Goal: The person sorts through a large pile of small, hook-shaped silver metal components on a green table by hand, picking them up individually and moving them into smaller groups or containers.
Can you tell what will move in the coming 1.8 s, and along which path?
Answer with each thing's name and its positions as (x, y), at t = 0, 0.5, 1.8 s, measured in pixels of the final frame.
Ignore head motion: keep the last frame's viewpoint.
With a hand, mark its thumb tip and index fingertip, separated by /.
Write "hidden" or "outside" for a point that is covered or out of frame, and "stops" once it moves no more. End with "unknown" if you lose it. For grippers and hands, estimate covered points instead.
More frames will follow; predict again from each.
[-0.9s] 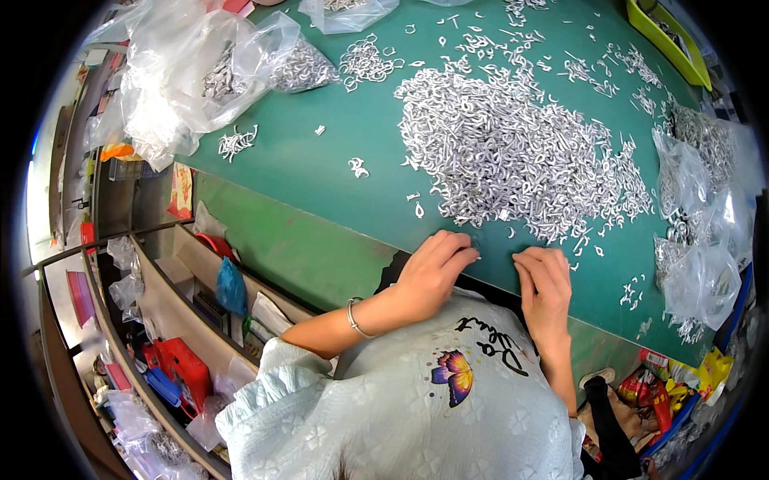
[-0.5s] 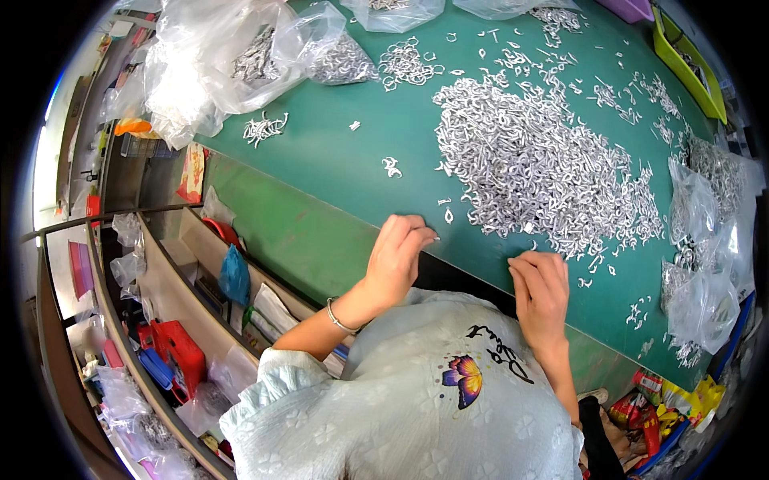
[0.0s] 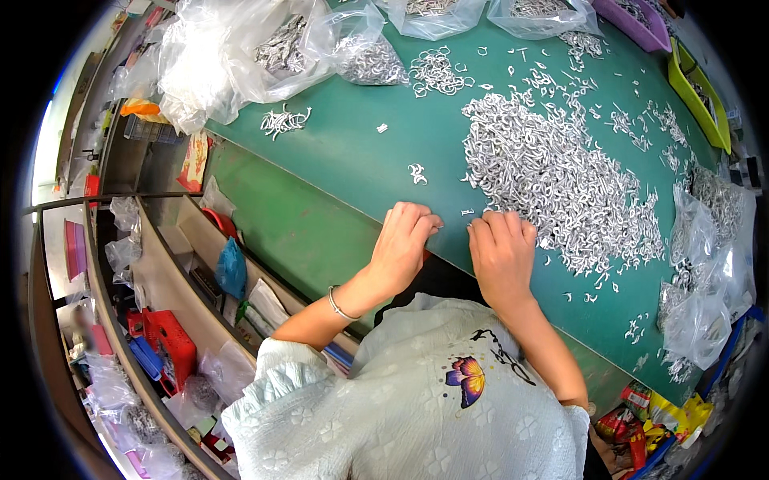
small bunch of slender silver pieces: (436, 228) (418, 210) (349, 125)
left hand: (425, 232)/(437, 222) (412, 216)/(418, 204) (527, 262)/(549, 214)
right hand: (472, 234)/(476, 225) (496, 255)/(500, 247) (531, 233)/(554, 183)

